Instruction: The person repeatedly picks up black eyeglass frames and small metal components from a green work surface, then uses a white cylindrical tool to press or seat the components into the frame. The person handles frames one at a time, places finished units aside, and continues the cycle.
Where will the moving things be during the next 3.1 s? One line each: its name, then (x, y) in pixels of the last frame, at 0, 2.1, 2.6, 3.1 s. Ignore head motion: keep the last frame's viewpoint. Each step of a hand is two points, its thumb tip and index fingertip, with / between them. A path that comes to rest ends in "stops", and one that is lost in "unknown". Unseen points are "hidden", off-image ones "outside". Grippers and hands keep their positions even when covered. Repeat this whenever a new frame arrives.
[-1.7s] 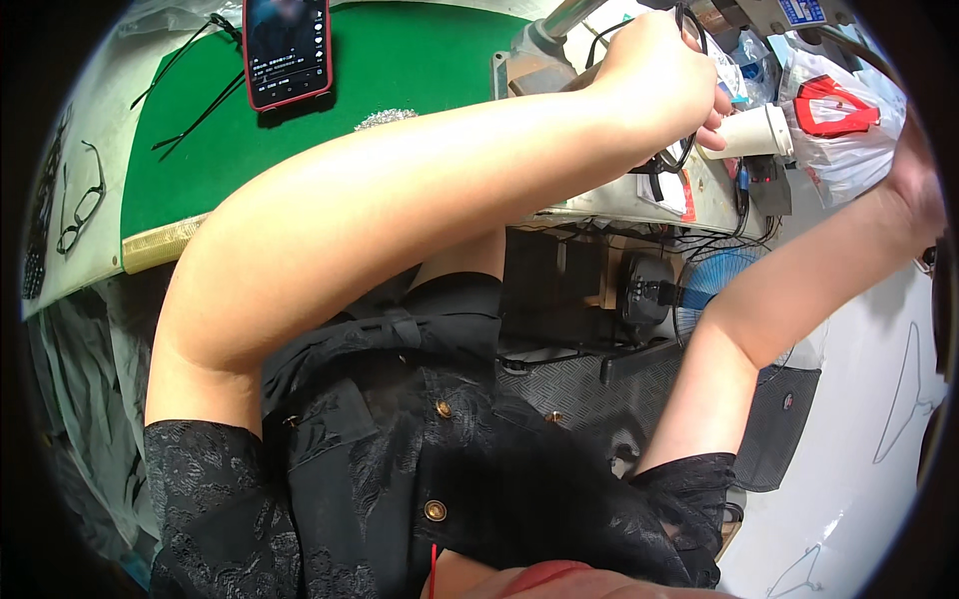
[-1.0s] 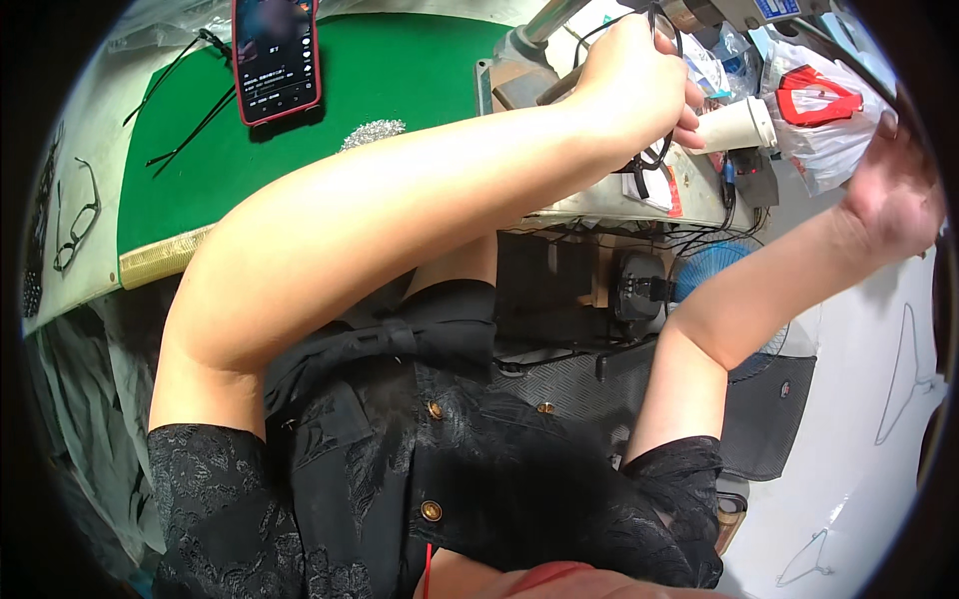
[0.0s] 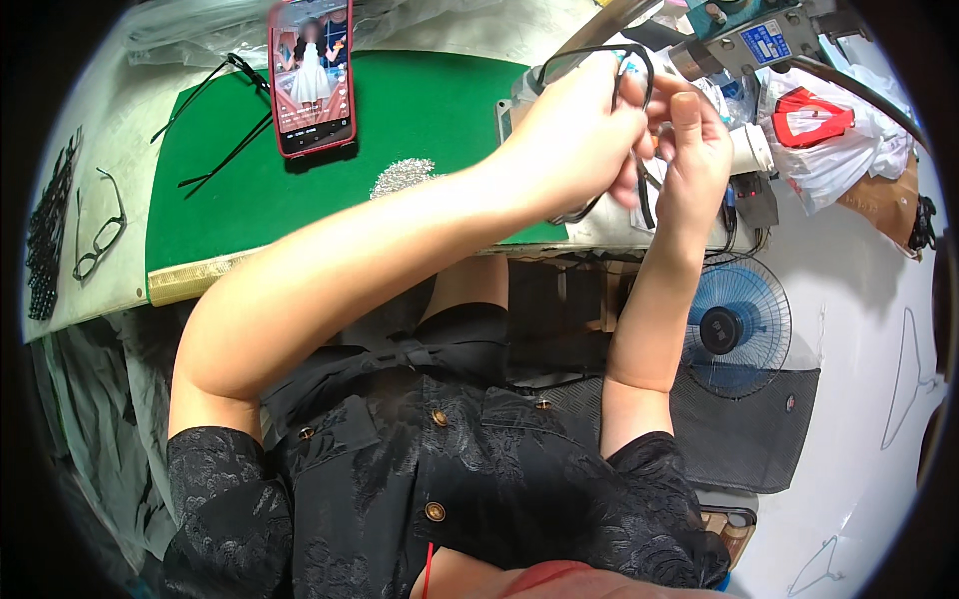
black eyeglass frame: (641, 132) (680, 99) (682, 101) (676, 128)
left hand: (645, 121)/(638, 114) (689, 125)/(688, 113) (679, 131)/(677, 122) (685, 115)/(683, 110)

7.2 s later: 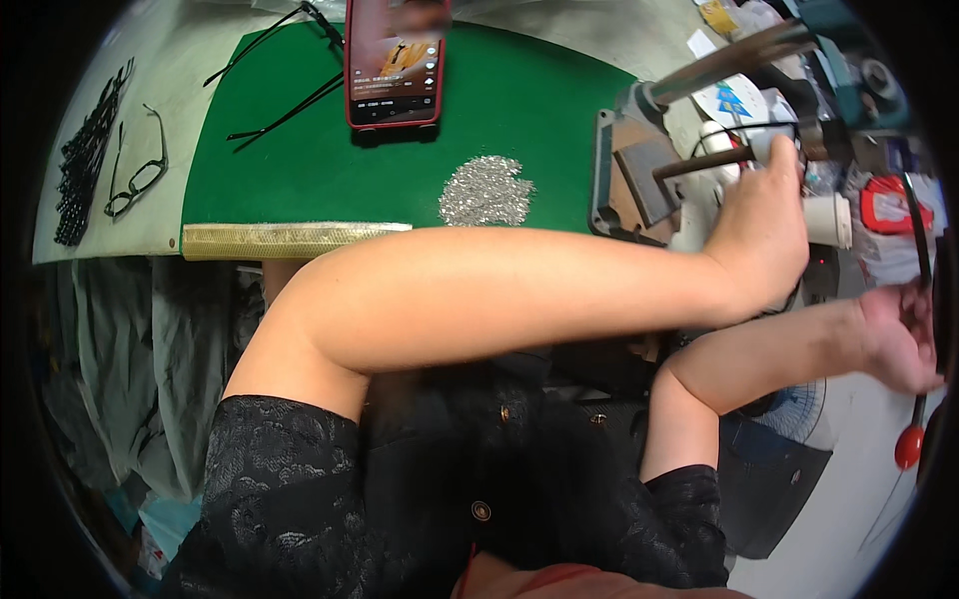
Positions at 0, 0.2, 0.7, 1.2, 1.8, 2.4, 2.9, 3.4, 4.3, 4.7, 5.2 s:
black eyeglass frame: (791, 150) (797, 160) (708, 192) (632, 186) (243, 119) (126, 196) (154, 151) stops
black eyeglass frame: (307, 57) (307, 57) (307, 57) (307, 57) (307, 57) (307, 57) (307, 57) (288, 67) (279, 143) (295, 154) (302, 153)
left hand: (790, 197)/(785, 179) (801, 193)/(794, 176) (697, 252)/(714, 225) (600, 253)/(631, 209) (154, 84)/outside (117, 209)/(86, 225) (280, 114)/(274, 92) (305, 39)/(282, 28) (299, 145)/(301, 70) (316, 182)/(322, 118) (317, 185)/(324, 122)

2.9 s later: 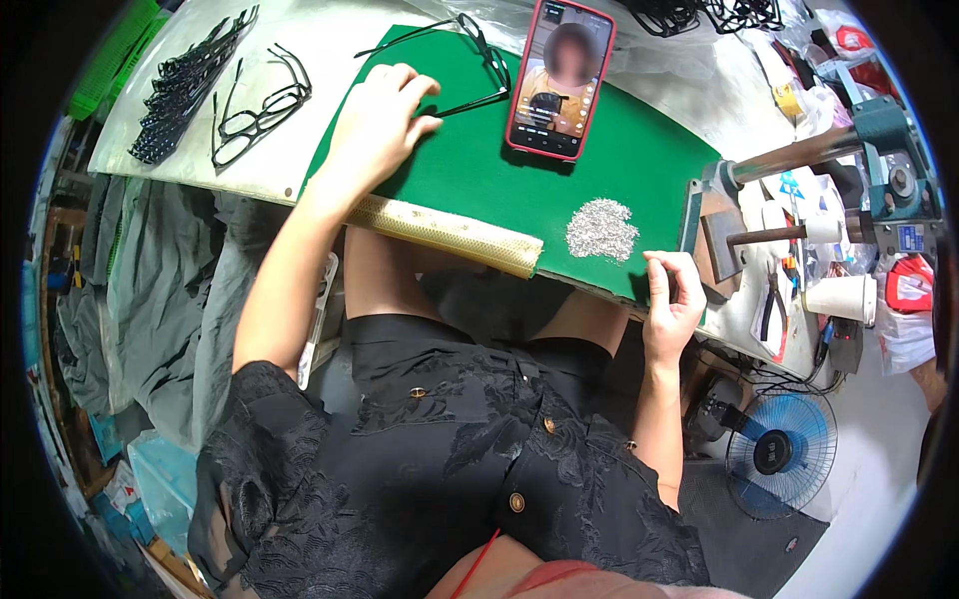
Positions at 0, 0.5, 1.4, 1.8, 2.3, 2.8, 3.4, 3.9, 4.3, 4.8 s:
black eyeglass frame: (477, 60) (436, 72) (469, 142) (468, 154) (476, 155) (485, 167) (486, 168) (484, 174) (480, 164) (481, 162)
left hand: (425, 112)/(425, 90) (458, 51)/(432, 33) (476, 147)/(483, 83) (473, 183)/(486, 130) (474, 186)/(490, 134) (478, 196)/(495, 140) (480, 198)/(498, 144) (482, 201)/(501, 148) (479, 192)/(494, 137) (476, 192)/(495, 132)
right hand: (651, 260)/(648, 257) (626, 235)/(628, 221) (637, 274)/(639, 269) (633, 276)/(636, 270) (632, 295)/(633, 273) (642, 273)/(644, 267) (646, 260)/(649, 259) (639, 267)/(646, 266) (636, 266)/(646, 266) (647, 268)/(654, 269)

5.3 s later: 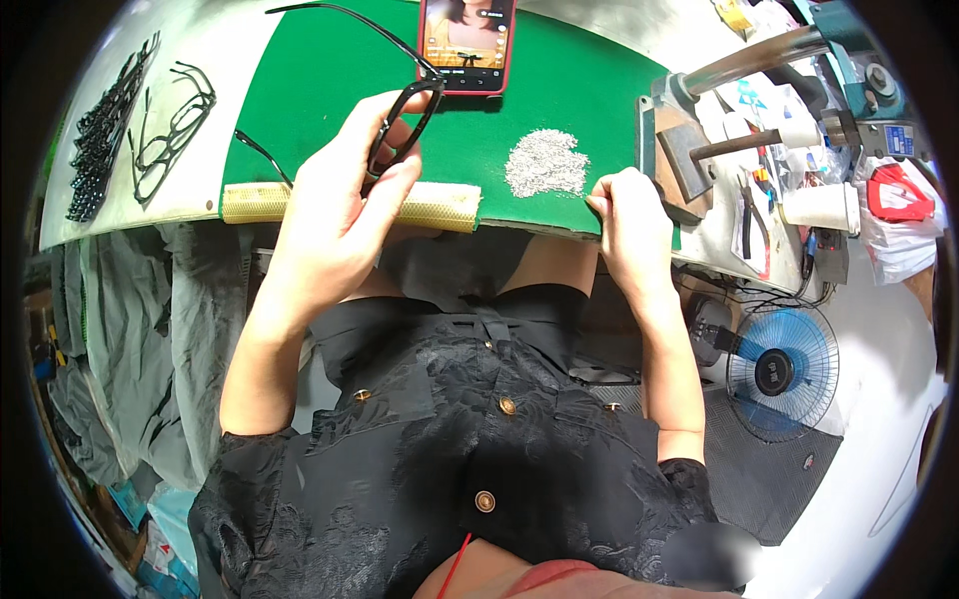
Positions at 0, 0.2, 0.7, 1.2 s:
black eyeglass frame: (400, 132) (400, 130) (510, 159) (614, 281)
left hand: (408, 166)/(413, 94) (407, 164)/(412, 85) (522, 215)/(526, 107) (615, 332)/(634, 253)
right hand: (593, 200)/(602, 195) (594, 197)/(603, 193) (615, 186)/(620, 187) (655, 231)/(668, 222)

